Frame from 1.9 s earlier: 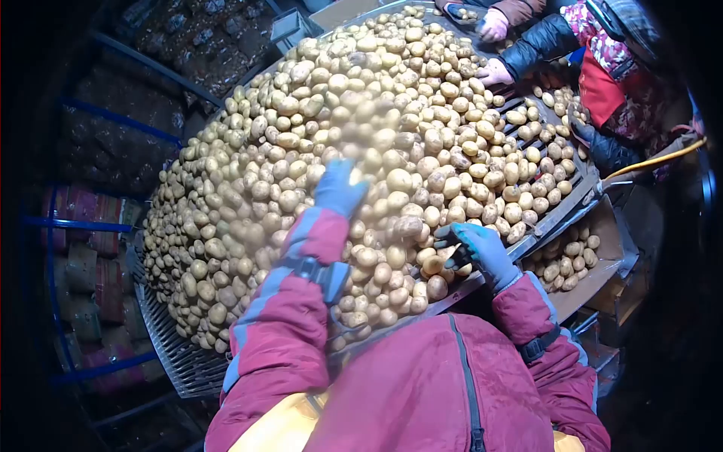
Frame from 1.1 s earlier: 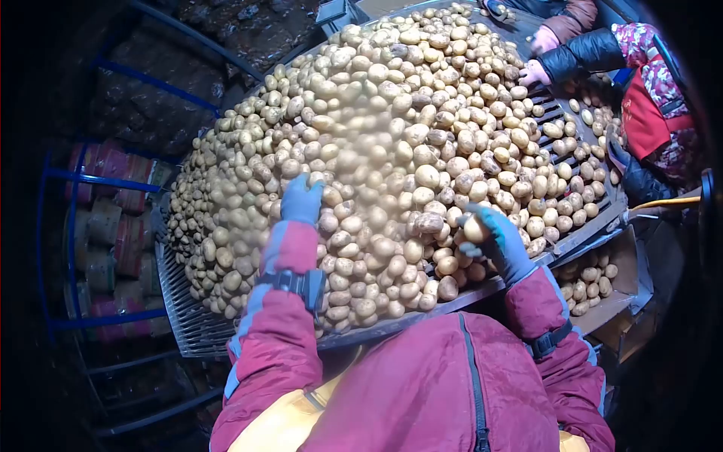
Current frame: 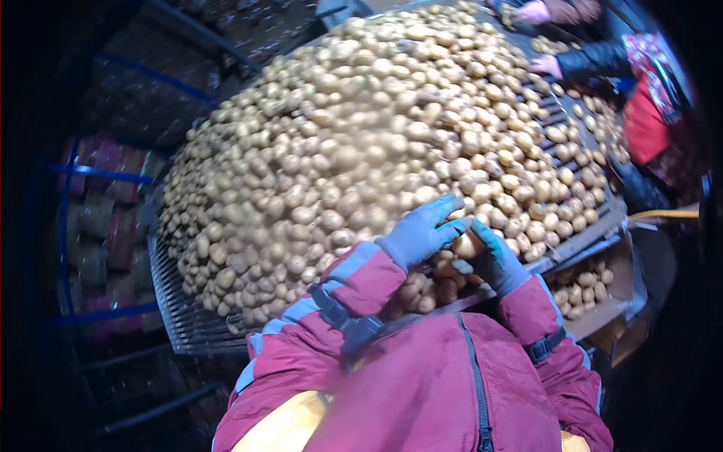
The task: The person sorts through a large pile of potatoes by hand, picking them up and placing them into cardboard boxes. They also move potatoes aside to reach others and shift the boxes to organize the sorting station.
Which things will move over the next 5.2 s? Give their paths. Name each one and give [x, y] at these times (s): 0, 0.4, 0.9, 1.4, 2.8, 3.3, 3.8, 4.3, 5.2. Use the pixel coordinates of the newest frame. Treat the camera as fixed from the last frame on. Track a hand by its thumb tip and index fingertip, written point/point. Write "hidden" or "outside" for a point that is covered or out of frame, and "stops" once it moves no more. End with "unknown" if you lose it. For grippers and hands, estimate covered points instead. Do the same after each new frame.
oval tan potato: [467, 245] [446, 262] [421, 265] [421, 262] [522, 341] [558, 387] [565, 434] [559, 435] [612, 394]
oval yellow potato: hidden hidden hidden [252, 178] [519, 318] [573, 368] [580, 427] [574, 427] [627, 385]
left hand: [453, 221]/[449, 201] [292, 204]/[279, 197] [244, 220]/[242, 216] [257, 186]/[245, 175] [517, 327]/[536, 288] [502, 288]/[526, 262] [500, 284]/[522, 259] [501, 285]/[523, 260] [504, 290]/[524, 264]
right hand: [475, 223]/[453, 228] [444, 238]/[431, 249] [414, 247]/[401, 247] [415, 244]/[402, 246] [531, 309]/[509, 309] [582, 371]/[571, 360] [585, 433]/[582, 421] [579, 435]/[575, 419] [628, 390]/[624, 380]

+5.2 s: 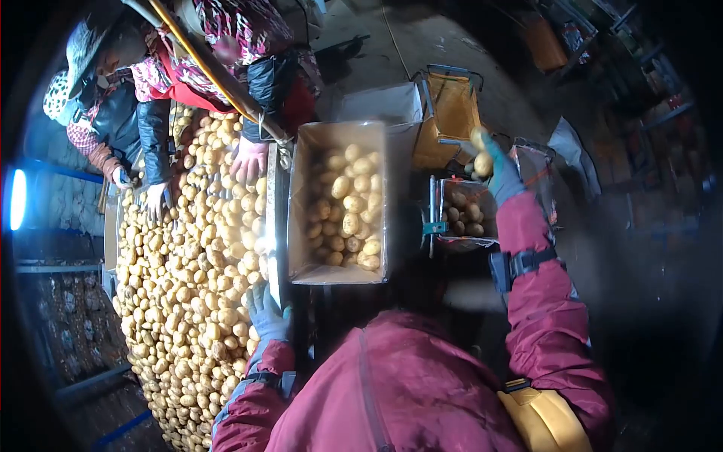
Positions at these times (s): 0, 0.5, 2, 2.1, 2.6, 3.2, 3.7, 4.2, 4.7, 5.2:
oval tan potato: [483, 165] [393, 231] [224, 364] [221, 362] [283, 334] [432, 177] [280, 282] [232, 366] hidden hidden
elongated pale potato: hidden hidden [176, 381] [174, 366] [260, 332] [444, 114] hidden hidden hidden hidden
left hand: [288, 308]/[265, 286] [288, 306]/[266, 286] [181, 382]/[173, 381] [179, 372]/[172, 365] [258, 341]/[251, 312] [290, 308]/[284, 285] [269, 324]/[257, 307] [212, 387]/[198, 389] [183, 377]/[179, 382] [176, 350]/[169, 351]
right hand: [484, 137]/[473, 142] [390, 210]/[376, 215] [206, 349]/[219, 363] [203, 348]/[217, 363] [252, 326]/[264, 334] [427, 151]/[413, 157] [277, 256]/[267, 275] [219, 348]/[228, 357] [239, 264]/[251, 277] [245, 263]/[252, 277]

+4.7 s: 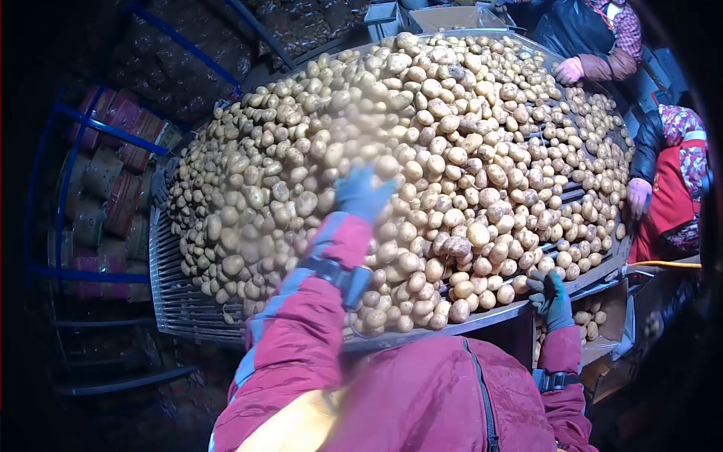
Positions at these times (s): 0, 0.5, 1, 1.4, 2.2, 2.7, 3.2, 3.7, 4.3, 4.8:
round tan potato: hidden hidden [401, 181] [461, 293] [509, 337] [576, 335] hidden hidden hidden hidden
round tan potato: hidden hidden hidden [331, 196] [504, 313] [591, 329] hidden hidden hidden hidden
brown blemished potato: hidden hidden hidden hidden hidden hidden hidden hidden [307, 225] [362, 313]
left hand: [390, 182]/[371, 170] [418, 162]/[410, 147] [416, 193]/[406, 171] [345, 208]/[334, 186] [502, 330]/[531, 292] [474, 306]/[477, 284] [334, 258]/[309, 240] [313, 213]/[311, 197] [316, 236]/[315, 214] [240, 271]/[232, 253]
right hand: [557, 270]/[536, 273] [556, 274]/[535, 273] [527, 261]/[495, 274] [457, 272]/[439, 276] [523, 301]/[498, 304] [599, 330]/[595, 321] [514, 320]/[502, 316] [413, 298]/[403, 297] [371, 284]/[359, 289] [358, 291]/[348, 296]

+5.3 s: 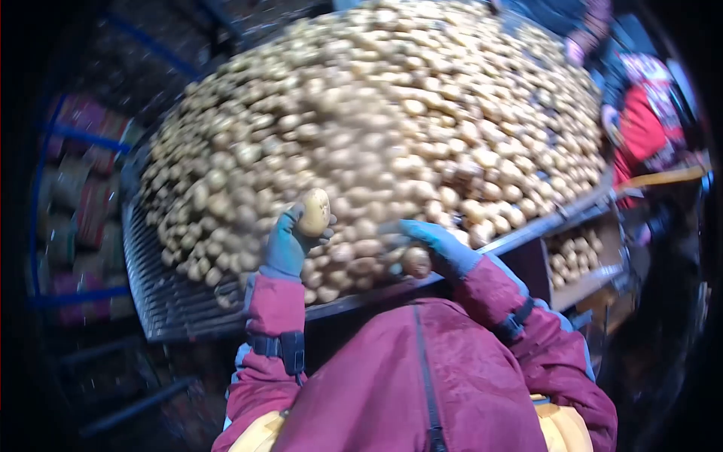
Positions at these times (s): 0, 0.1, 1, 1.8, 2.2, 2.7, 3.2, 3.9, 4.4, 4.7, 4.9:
brown blemished potato: [417, 262] [438, 266] hidden hidden hidden hidden hidden hidden hidden hidden hidden
large yellow potato: [315, 211] [391, 217] hidden hidden hidden hidden hidden hidden hidden hidden hidden
large oblong potato: hidden hidden hidden hidden [211, 198] [368, 213] [371, 211] [454, 236] [532, 280] [577, 285] [599, 288]
large oblong potato: hidden hidden hidden hidden hidden hidden [200, 186] [446, 191] [533, 246] [578, 256] [603, 259]
left hand: [297, 206]/[320, 202] [379, 218]/[385, 204] [554, 291]/[552, 280] [228, 200]/[222, 197] [225, 194]/[215, 187] [220, 169]/[200, 159] [202, 183]/[196, 179] [451, 192]/[452, 173] [548, 236]/[544, 226] [532, 231]/[530, 216] [493, 246]/[495, 219]
right hand: [404, 224]/[386, 236] [427, 226]/[408, 235] [608, 337]/[612, 332] [428, 205]/[419, 208] [365, 191]/[358, 197] [356, 188]/[345, 197] [360, 186]/[349, 197] [450, 203]/[433, 194] [538, 244]/[511, 245] [584, 261]/[570, 251] [609, 270]/[595, 257]

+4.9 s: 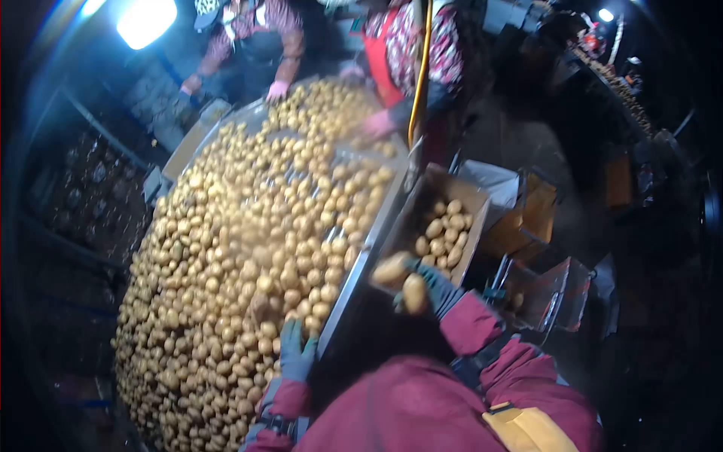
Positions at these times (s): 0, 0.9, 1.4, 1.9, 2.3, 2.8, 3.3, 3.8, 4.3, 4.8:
large oblong potato: [415, 294] [527, 295] [548, 306] hidden hidden hidden hidden hidden hidden hidden
large oblong potato: [392, 269] [525, 270] [546, 287] hidden hidden hidden hidden hidden hidden hidden
left hand: [313, 338]/[298, 319] [326, 338]/[306, 317] [324, 339]/[304, 318] [323, 339]/[305, 317] [321, 338]/[302, 318] [320, 335]/[301, 318] [320, 334]/[301, 316] [319, 337]/[301, 320] [265, 299]/[242, 285] [264, 243]/[244, 233]
right hand: [404, 274]/[386, 273] [537, 265]/[521, 270] [549, 282]/[546, 285] [469, 226]/[463, 224] [424, 226]/[425, 224] [409, 255]/[415, 249] [428, 224]/[436, 208] [410, 247]/[412, 250] [355, 225]/[353, 223] [344, 225]/[345, 205]

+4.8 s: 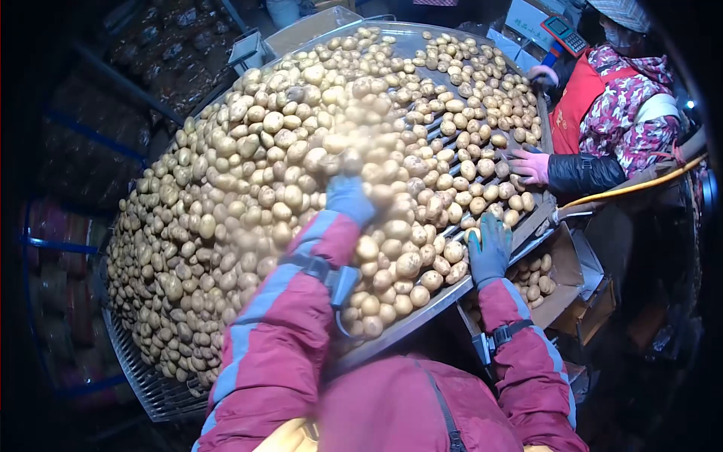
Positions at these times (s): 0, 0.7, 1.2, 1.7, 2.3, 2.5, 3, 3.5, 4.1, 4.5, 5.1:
left hand: [374, 200]/[353, 173] [315, 168]/[286, 137] [361, 155]/[333, 130] [336, 162]/[327, 143] [296, 109]/[282, 111] [324, 98]/[321, 103] [401, 143]/[393, 122] [398, 243]/[392, 212] [375, 154]/[360, 151] [406, 137]/[397, 130] [441, 146]/[437, 139]

